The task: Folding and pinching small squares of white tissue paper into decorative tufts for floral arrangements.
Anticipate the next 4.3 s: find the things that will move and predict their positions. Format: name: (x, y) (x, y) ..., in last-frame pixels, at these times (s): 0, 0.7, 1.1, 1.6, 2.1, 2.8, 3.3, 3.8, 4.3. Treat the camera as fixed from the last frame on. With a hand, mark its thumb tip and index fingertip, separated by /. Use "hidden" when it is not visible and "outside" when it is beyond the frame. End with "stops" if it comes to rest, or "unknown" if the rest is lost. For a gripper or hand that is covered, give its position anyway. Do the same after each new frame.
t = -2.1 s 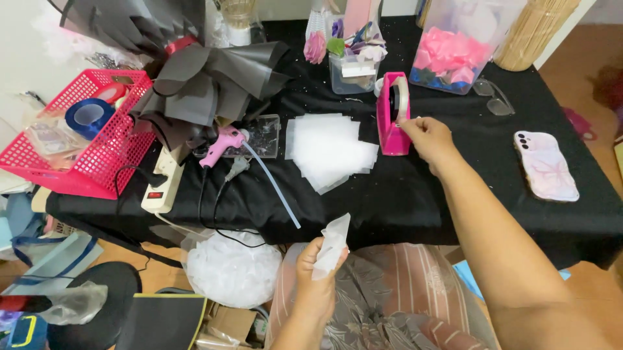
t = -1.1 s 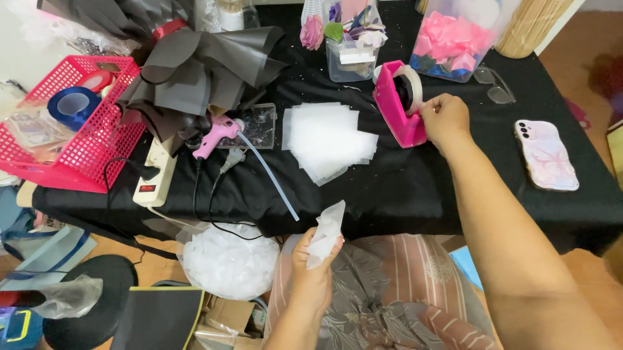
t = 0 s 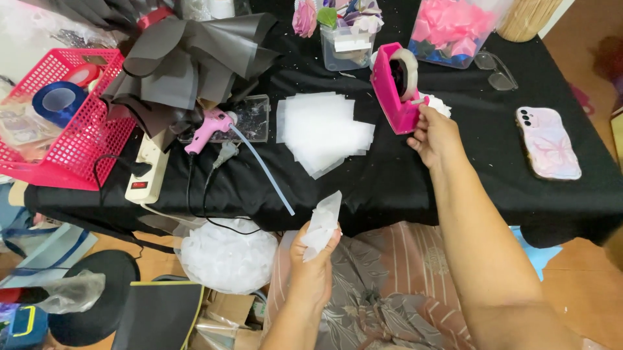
white tissue paper tuft: (321, 226) (347, 227) (355, 233) (371, 238) (355, 243) (372, 273) (376, 274) (366, 233) (375, 253)
left hand: (337, 233)/(326, 217) (360, 244)/(353, 232) (370, 251)/(365, 239) (377, 256)/(373, 244) (368, 254)/(363, 242) (377, 278)/(373, 264) (368, 268)/(353, 249) (365, 249)/(361, 245) (371, 263)/(369, 239)
right hand: (421, 106)/(427, 118) (379, 263)/(389, 264) (376, 265)/(399, 262) (378, 252)/(402, 255) (393, 256)/(370, 214) (376, 269)/(379, 269) (375, 279)/(377, 274) (369, 247)/(373, 247) (381, 262)/(378, 259)

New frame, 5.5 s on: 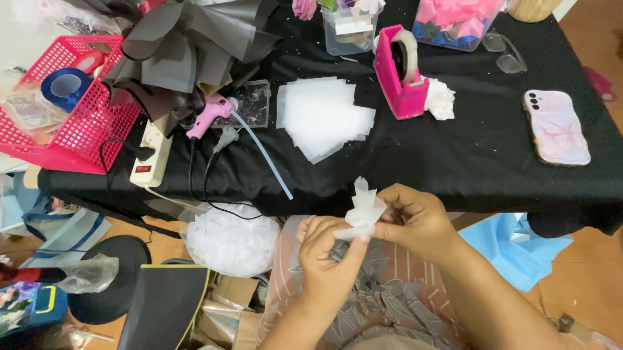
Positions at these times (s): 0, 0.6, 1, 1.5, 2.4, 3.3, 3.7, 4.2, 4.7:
white tissue paper tuft: (362, 212) (372, 224) (367, 226) (366, 237) (362, 231) hidden hidden hidden hidden
left hand: (366, 231)/(363, 233) (359, 233)/(356, 222) (360, 236)/(364, 227) (384, 261)/(383, 233) (373, 261)/(357, 267) (217, 266)/(172, 252) (191, 263)/(165, 252) (262, 234)/(250, 214) (318, 224)/(326, 212)
right hand: (368, 229)/(374, 215) (372, 223)/(380, 216) (373, 223)/(377, 202) (369, 237)/(381, 169) (355, 252)/(369, 160) (223, 234)/(216, 235) (241, 245)/(231, 234) (356, 145)/(329, 134) (343, 153)/(352, 146)

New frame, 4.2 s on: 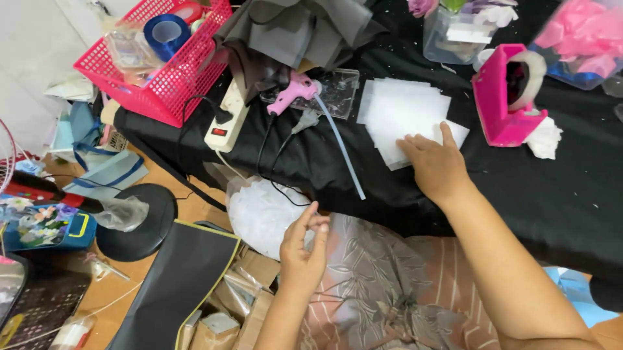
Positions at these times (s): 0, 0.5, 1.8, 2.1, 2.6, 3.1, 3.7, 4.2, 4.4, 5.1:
white tissue paper square: hidden (433, 149) (421, 255) (425, 256) (436, 237) (438, 227) (443, 238) (446, 245) (446, 240) (439, 246)
left hand: (323, 228)/(315, 204) (381, 232)/(389, 222) (363, 227)/(453, 230) (370, 233)/(439, 219) (428, 247)/(426, 234) (423, 236)/(428, 232) (433, 250)/(433, 241) stops
right hand: (427, 159)/(401, 141) (418, 165)/(431, 160) (431, 256)/(439, 227) (438, 251)/(457, 206) (460, 240)/(480, 202) (436, 269)/(432, 251) (447, 251)/(437, 253) (448, 253)/(441, 246) (445, 255)/(443, 241) (450, 260)/(432, 260)

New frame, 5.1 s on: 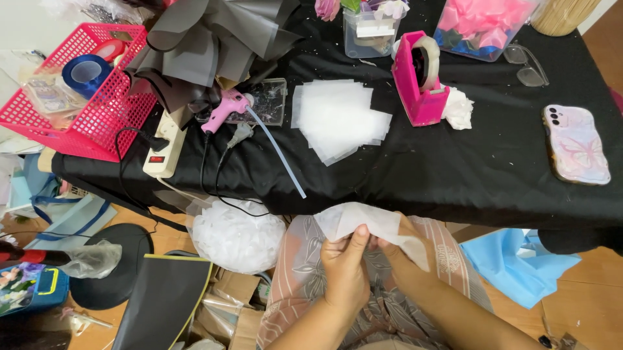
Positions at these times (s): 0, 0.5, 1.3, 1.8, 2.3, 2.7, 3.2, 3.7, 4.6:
white tissue paper square: (372, 226) (382, 220) (374, 225) (373, 245) (382, 256) (385, 252) (388, 252) (394, 278) (402, 281)
left hand: (364, 227)/(364, 221) (369, 230)/(367, 222) (369, 235)/(364, 217) (382, 244)/(381, 244) (388, 247)/(382, 250) (387, 250)/(381, 232) (382, 249)/(382, 258) (388, 260)/(389, 270) (397, 271)/(388, 280)
right hand: (381, 236)/(370, 240) (385, 234)/(384, 220) (382, 239)/(401, 220) (389, 244)/(387, 245) (393, 249)/(395, 249) (396, 254)/(402, 237) (394, 243)/(400, 229) (398, 258)/(391, 227) (401, 276)/(412, 276)

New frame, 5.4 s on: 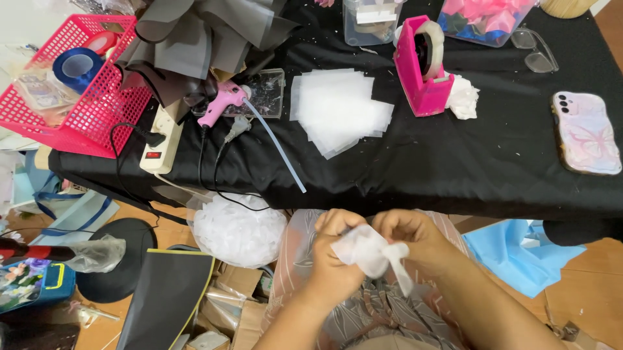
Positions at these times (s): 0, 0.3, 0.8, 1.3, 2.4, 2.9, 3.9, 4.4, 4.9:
white tissue paper square: (372, 253) (347, 219) (367, 224) (360, 225) (381, 233) (390, 251) (352, 221) (363, 231) (341, 216)
left hand: (387, 246)/(364, 240) (370, 226)/(366, 212) (383, 232)/(374, 220) (378, 235)/(366, 210) (396, 246)/(387, 233) (391, 249)/(389, 233) (372, 226)/(367, 219) (386, 239)/(377, 236) (358, 218)/(356, 217)
right hand: (385, 248)/(390, 246) (379, 226)/(384, 224) (383, 233)/(385, 226) (378, 238)/(379, 237) (391, 239)/(392, 229) (389, 249)/(388, 232) (373, 228)/(380, 223) (391, 237)/(388, 239) (464, 67)/(457, 68)

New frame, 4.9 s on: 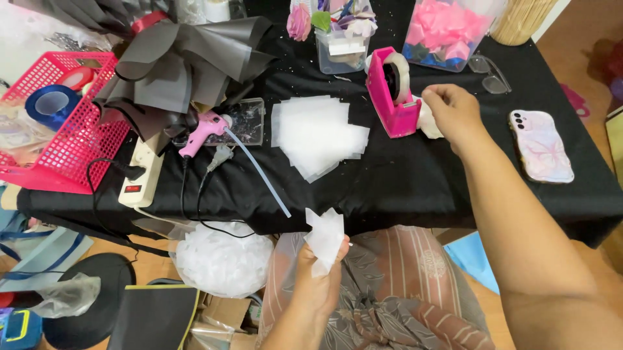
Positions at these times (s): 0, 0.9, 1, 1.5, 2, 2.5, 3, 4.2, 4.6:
white tissue paper square: (325, 239) (316, 239) (316, 239) (316, 236) (329, 223) (351, 228) (364, 236) (366, 247) (363, 236)
left hand: (342, 240)/(340, 239) (337, 246)/(331, 242) (336, 245)/(331, 241) (335, 240)/(332, 236) (345, 242)/(344, 235) (365, 252)/(359, 250) (370, 250)/(370, 247) (374, 262)/(341, 249) (363, 253)/(358, 251)
right hand: (428, 93)/(422, 94) (422, 107)/(422, 113) (416, 107)/(417, 112) (414, 110)/(415, 117) (371, 247)/(379, 253) (372, 254)/(366, 259) (378, 245)/(384, 257) (374, 264)/(378, 262) (371, 249)/(390, 260)

